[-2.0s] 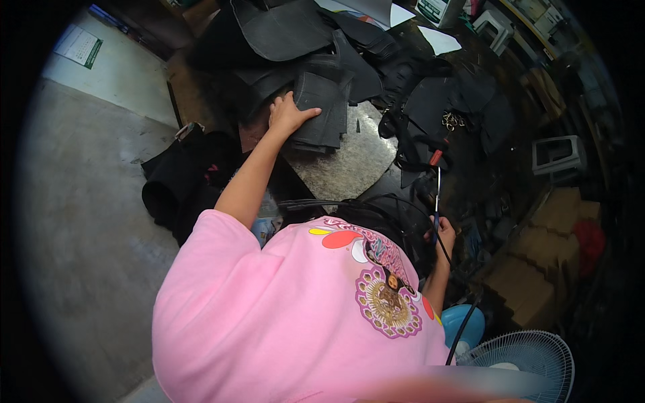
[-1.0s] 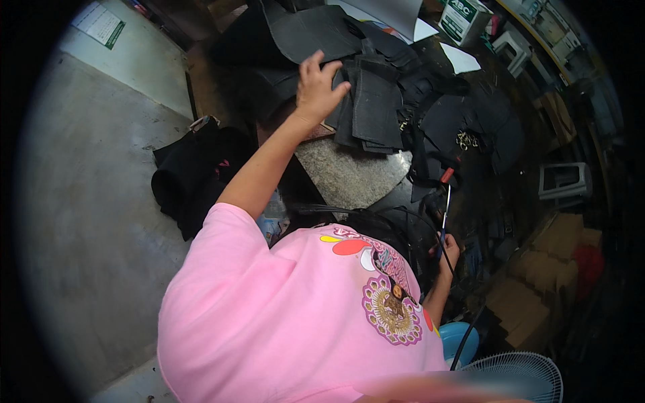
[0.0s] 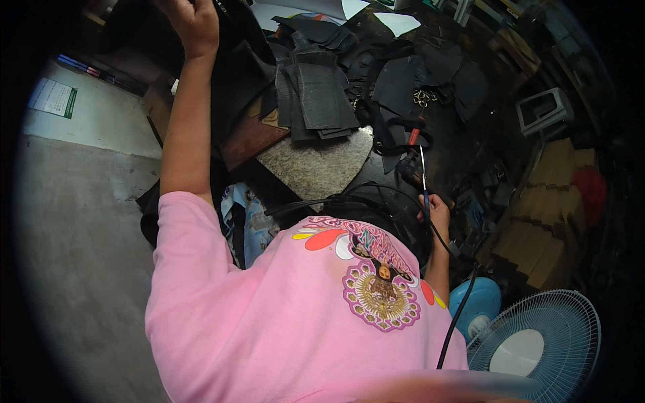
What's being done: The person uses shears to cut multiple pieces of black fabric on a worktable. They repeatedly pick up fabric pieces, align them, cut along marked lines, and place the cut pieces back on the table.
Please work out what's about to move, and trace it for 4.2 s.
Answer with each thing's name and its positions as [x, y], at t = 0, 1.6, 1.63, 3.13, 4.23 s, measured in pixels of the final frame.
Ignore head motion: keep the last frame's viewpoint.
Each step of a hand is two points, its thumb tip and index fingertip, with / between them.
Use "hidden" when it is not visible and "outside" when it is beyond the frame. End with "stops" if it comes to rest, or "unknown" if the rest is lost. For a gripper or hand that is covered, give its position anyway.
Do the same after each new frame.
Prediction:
blue-handled shears: [424, 185] [498, 144] [502, 143] [608, 281] [471, 131]
long black fabric sheet with chalk outlines: [217, 35] [371, 127] [370, 125] [438, 135] [366, 110]
left hand: outside [408, 173]/[441, 169] [400, 166]/[432, 159] [269, 50]/[276, 36] [310, 68]/[306, 56]
right hand: [420, 195]/[422, 204] [467, 153]/[478, 151] [473, 153]/[482, 150] [609, 261]/[610, 248] [455, 146]/[469, 148]

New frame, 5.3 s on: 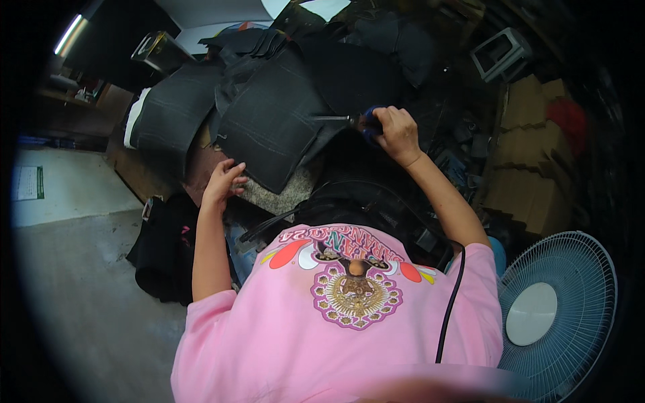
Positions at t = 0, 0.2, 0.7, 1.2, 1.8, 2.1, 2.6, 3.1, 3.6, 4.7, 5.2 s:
blue-handled shears: [353, 120] [411, 53] [509, 17] outside [374, 148] [363, 145] [353, 140] [353, 137] [349, 134] [357, 130] [350, 118]
long black fabric sheet with chalk outlines: [307, 101] [316, 81] [333, 69] [323, 76] [291, 96] [292, 94] [309, 92] [320, 92] [341, 92] [350, 92] [354, 83]
left hand: [243, 164]/[233, 161] [241, 160]/[242, 162] [234, 148]/[238, 150] [217, 131]/[226, 128] [265, 148]/[267, 147] [267, 158]/[274, 141] [276, 170]/[277, 152] [273, 170]/[278, 151] [278, 177]/[281, 155] [262, 188]/[266, 165] [271, 193]/[277, 172]
right hand: [374, 127]/[377, 113] [396, 79]/[413, 66] [477, 18]/[495, 20] [444, 7]/[466, 4] [384, 157]/[388, 166] [373, 146]/[366, 166] [369, 138]/[357, 163] [369, 148]/[368, 169] [365, 139]/[360, 164] [379, 126]/[370, 163] [368, 115]/[357, 152]

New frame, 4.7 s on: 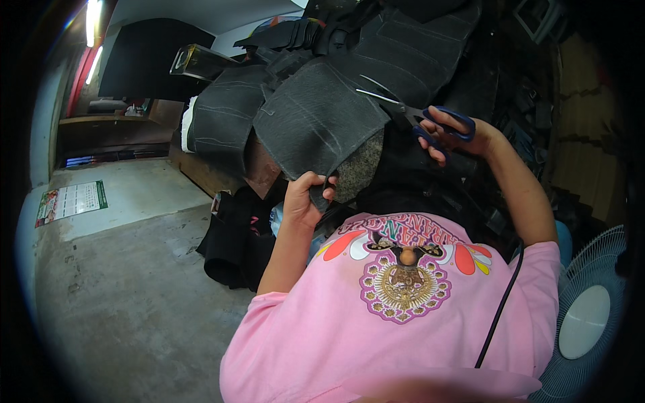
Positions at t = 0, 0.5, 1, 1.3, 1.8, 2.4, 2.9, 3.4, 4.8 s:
blue-handled shears: [408, 111] [399, 99] [399, 96] [396, 97] [418, 97] [434, 138] [431, 130] [432, 132] [431, 108]
long black fabric sheet with chalk outlines: [378, 76] [380, 66] [391, 58] [391, 49] [411, 42] stops
black fabric panel with hook-shaped mark: hidden hidden hidden hidden [302, 121] [345, 66] [358, 79] [367, 100] [391, 131]
small black fabric rectangle: hidden hidden hidden hidden [363, 92] [398, 54] [407, 60] [400, 70] hidden
left hand: [319, 179]/[321, 156] [328, 183]/[333, 162] [336, 186]/[346, 165] [337, 189]/[347, 169] [330, 163]/[336, 144] [384, 104]/[375, 92] [396, 115]/[392, 103] [366, 94]/[363, 85] [390, 131]/[395, 116]
right hand: [430, 104]/[427, 145] [416, 94]/[412, 134] [414, 100]/[407, 132] [404, 96]/[406, 125] [426, 103]/[425, 126] [440, 151]/[431, 156] [450, 140]/[438, 161] [445, 139]/[439, 162] [449, 120]/[425, 137]

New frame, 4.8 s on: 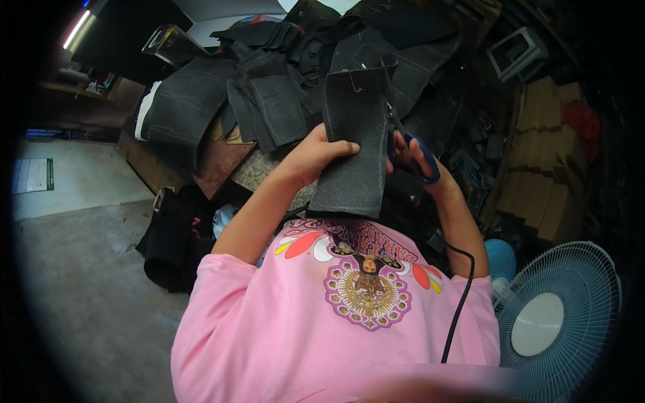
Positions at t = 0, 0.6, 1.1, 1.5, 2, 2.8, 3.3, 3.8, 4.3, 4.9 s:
blue-handled shears: [397, 127] [400, 130] [413, 130] [435, 159] [439, 169] [437, 174] [432, 182] [414, 184] [414, 183] [425, 158]
long black fabric sheet with chalk outlines: [408, 62] [408, 62] [408, 62] [408, 62] [408, 62] [408, 62] [408, 62] [408, 62] [408, 62] [394, 84]
black fabric panel with hook-shaped mark: [355, 143] [359, 131] [289, 111] [256, 103] stops
small black fabric rectangle: hidden hidden [352, 137] [352, 137] [342, 110] hidden hidden hidden hidden hidden
left hand: [354, 143]/[360, 130] [368, 134]/[368, 120] [291, 107]/[281, 97] [306, 114]/[310, 86] [360, 138]/[371, 132] [235, 120]/[243, 103] [327, 141]/[350, 121] [330, 137]/[346, 120] [332, 136]/[344, 120] [314, 118]/[337, 108]
right hand: [413, 139]/[385, 153] [422, 141]/[392, 157] [419, 137]/[405, 154] [434, 170]/[423, 179] [435, 173]/[426, 179] [433, 183]/[423, 189] [427, 190]/[419, 196] [405, 191]/[404, 197] [404, 190]/[406, 197] [425, 173]/[418, 180]

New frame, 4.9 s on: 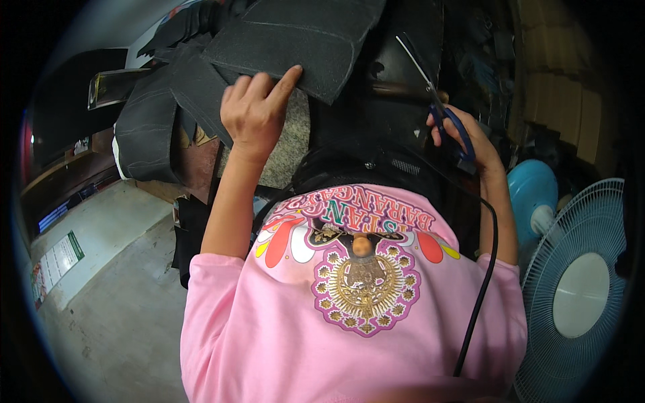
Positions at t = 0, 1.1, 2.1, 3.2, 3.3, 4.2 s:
blue-handled shears: [435, 98] [373, 82] [356, 80] [319, 86] [316, 86] [299, 77]
long black fabric sheet with chalk outlines: [302, 35] [300, 30] [312, 30] [299, 30] [297, 30] [293, 8]
rectangular black fabric panel: hidden hidden [271, 101] [274, 117] [273, 117] [265, 120]
left hand: [274, 92]/[295, 70] [288, 89]/[299, 84] [267, 109]/[271, 95] [275, 128]/[271, 104] [273, 129]/[269, 105] [264, 133]/[267, 108]
right hand: [438, 118]/[432, 127] [383, 88]/[402, 113] [364, 78]/[392, 106] [331, 94]/[350, 116] [330, 93]/[351, 117] [304, 76]/[318, 108]

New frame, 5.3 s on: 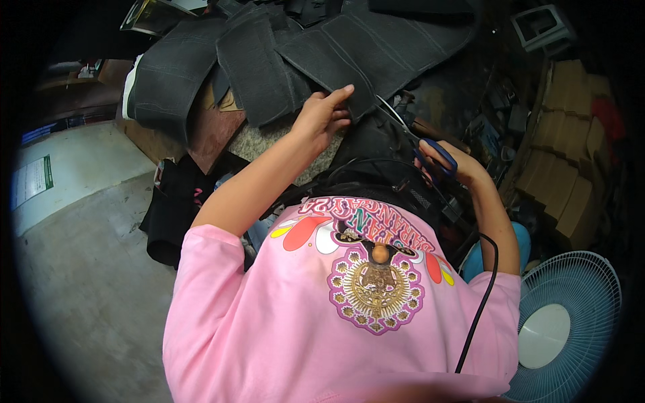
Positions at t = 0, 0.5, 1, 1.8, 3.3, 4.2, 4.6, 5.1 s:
blue-handled shears: [412, 137] [421, 131] [411, 116] [392, 102] [402, 38] [519, 53] [511, 100] [463, 130]
long black fabric sheet with chalk outlines: [383, 45] [380, 48] [378, 48] [388, 48] [379, 66] [418, 44] [428, 40] [401, 42]
rectangular black fabric panel: hidden hidden hidden [330, 91] [252, 72] [259, 64] stops
left hand: [351, 88]/[345, 91] [357, 98]/[364, 94] [364, 108]/[369, 103] [330, 98]/[327, 83] [246, 82]/[214, 62] [335, 103]/[315, 91] [354, 71]/[354, 73] [351, 79]/[347, 72]
right hand: [419, 141]/[420, 166] [432, 140]/[424, 164] [423, 121]/[417, 149] [407, 108]/[405, 140] [406, 62]/[426, 54] [511, 31]/[509, 34] [508, 93]/[493, 96] [465, 143]/[456, 153]

